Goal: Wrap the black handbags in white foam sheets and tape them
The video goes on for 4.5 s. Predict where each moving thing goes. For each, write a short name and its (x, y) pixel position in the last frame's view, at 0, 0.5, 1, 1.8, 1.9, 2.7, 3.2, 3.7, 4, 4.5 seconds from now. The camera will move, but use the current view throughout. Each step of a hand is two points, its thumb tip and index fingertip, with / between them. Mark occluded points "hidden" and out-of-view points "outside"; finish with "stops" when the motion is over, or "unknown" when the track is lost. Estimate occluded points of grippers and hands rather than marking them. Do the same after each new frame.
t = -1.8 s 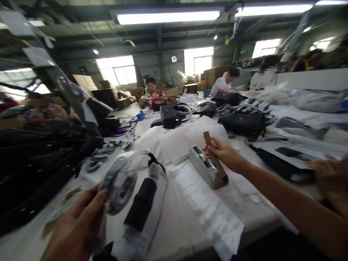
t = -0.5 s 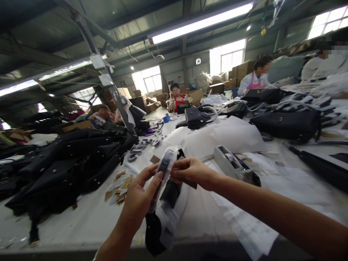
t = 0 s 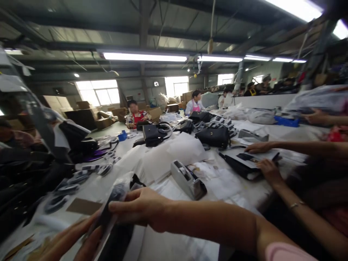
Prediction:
black handbag with foam wrap and buckled strap: (121, 228) (107, 253) outside outside outside (116, 253) (114, 247) (112, 248) (115, 246) (112, 250)
brown and white paper strip: (90, 207) (86, 211) (119, 214) (90, 217) (87, 220) (101, 214) (92, 217) (96, 216) (97, 215) (95, 213)
right hand: (110, 207)/(113, 211) (103, 211)/(105, 215) (120, 216)/(110, 202) (99, 217)/(102, 207) (98, 218)/(104, 207) (103, 220)/(105, 211) (159, 190)/(157, 188) (191, 170)/(191, 177) (200, 186)/(200, 188) (197, 192)/(199, 195)

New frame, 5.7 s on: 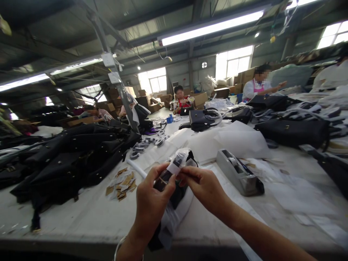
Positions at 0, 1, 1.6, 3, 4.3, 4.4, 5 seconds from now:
black handbag with foam wrap and buckled strap: (173, 203) (175, 201) (169, 197) (177, 196) stops
brown and white paper strip: (173, 169) (177, 171) (171, 171) (180, 163) hidden hidden hidden
brown hang tag with string: hidden hidden hidden hidden (207, 175) (205, 175) (206, 194)
left hand: (174, 175)/(169, 166) (174, 180)/(172, 169) (138, 194)/(148, 183) (126, 158)/(125, 159) (206, 168)/(203, 168) (207, 168)/(204, 168) (210, 160)/(209, 160)
right hand: (180, 175)/(174, 174) (180, 173)/(171, 172) (190, 168)/(182, 175) (199, 189)/(199, 180) (220, 170)/(211, 162) (219, 172)/(209, 164) (207, 194)/(198, 177)

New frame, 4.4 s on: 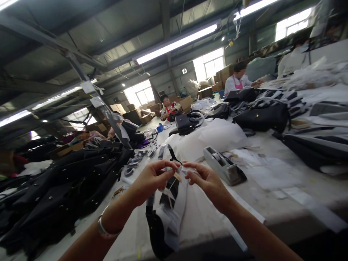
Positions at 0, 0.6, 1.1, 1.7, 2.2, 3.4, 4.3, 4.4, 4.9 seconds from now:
brown hang tag with string: (178, 176) (180, 193) (197, 193) (192, 191) (195, 186) (197, 210) (171, 219) (168, 221) (155, 225)
left hand: (176, 170)/(177, 170) (177, 162)/(180, 162) (185, 189)/(184, 185) (185, 185)/(185, 186) (169, 166)/(169, 171) (155, 178)/(160, 171) (140, 202)/(146, 202) (130, 211)/(139, 208) (132, 218)/(135, 204)
right hand: (188, 171)/(183, 165) (184, 192)/(177, 180) (194, 181)/(189, 178) (201, 174)/(185, 183) (196, 188)/(192, 178) (179, 185)/(177, 190) unknown

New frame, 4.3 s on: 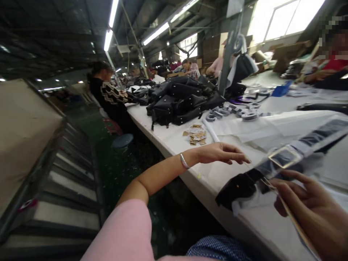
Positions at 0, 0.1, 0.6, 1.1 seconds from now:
brown hang tag with string: (311, 228) (297, 220) (260, 196) (263, 175)
left hand: (248, 158)/(248, 163) (236, 157)/(239, 161) (240, 165)/(247, 157) (247, 167)/(253, 162)

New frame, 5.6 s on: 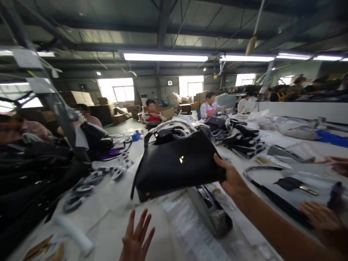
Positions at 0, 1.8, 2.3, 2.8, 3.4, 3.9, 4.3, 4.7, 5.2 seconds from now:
black handbag with gold clasp: (178, 165) (134, 246) (133, 260) outside outside outside outside outside outside
right hand: (212, 154)/(207, 153) outside unknown

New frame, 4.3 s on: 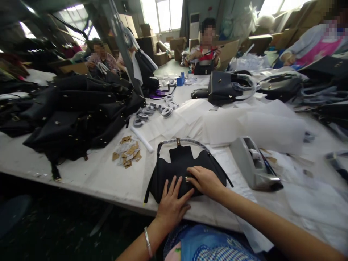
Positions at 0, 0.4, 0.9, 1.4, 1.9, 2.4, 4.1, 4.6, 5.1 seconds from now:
white foam sheet: (272, 132) (272, 132) (272, 132) (272, 132) (272, 132) (272, 132) (272, 132) (249, 128) (245, 123)
right hand: (188, 178)/(187, 174) (183, 177)/(188, 178) (182, 178)/(188, 179) (184, 176)/(191, 182) (185, 182)/(189, 180) (184, 175)/(191, 184) (270, 135)/(266, 119) (269, 138)/(264, 128) (284, 113)/(286, 111)

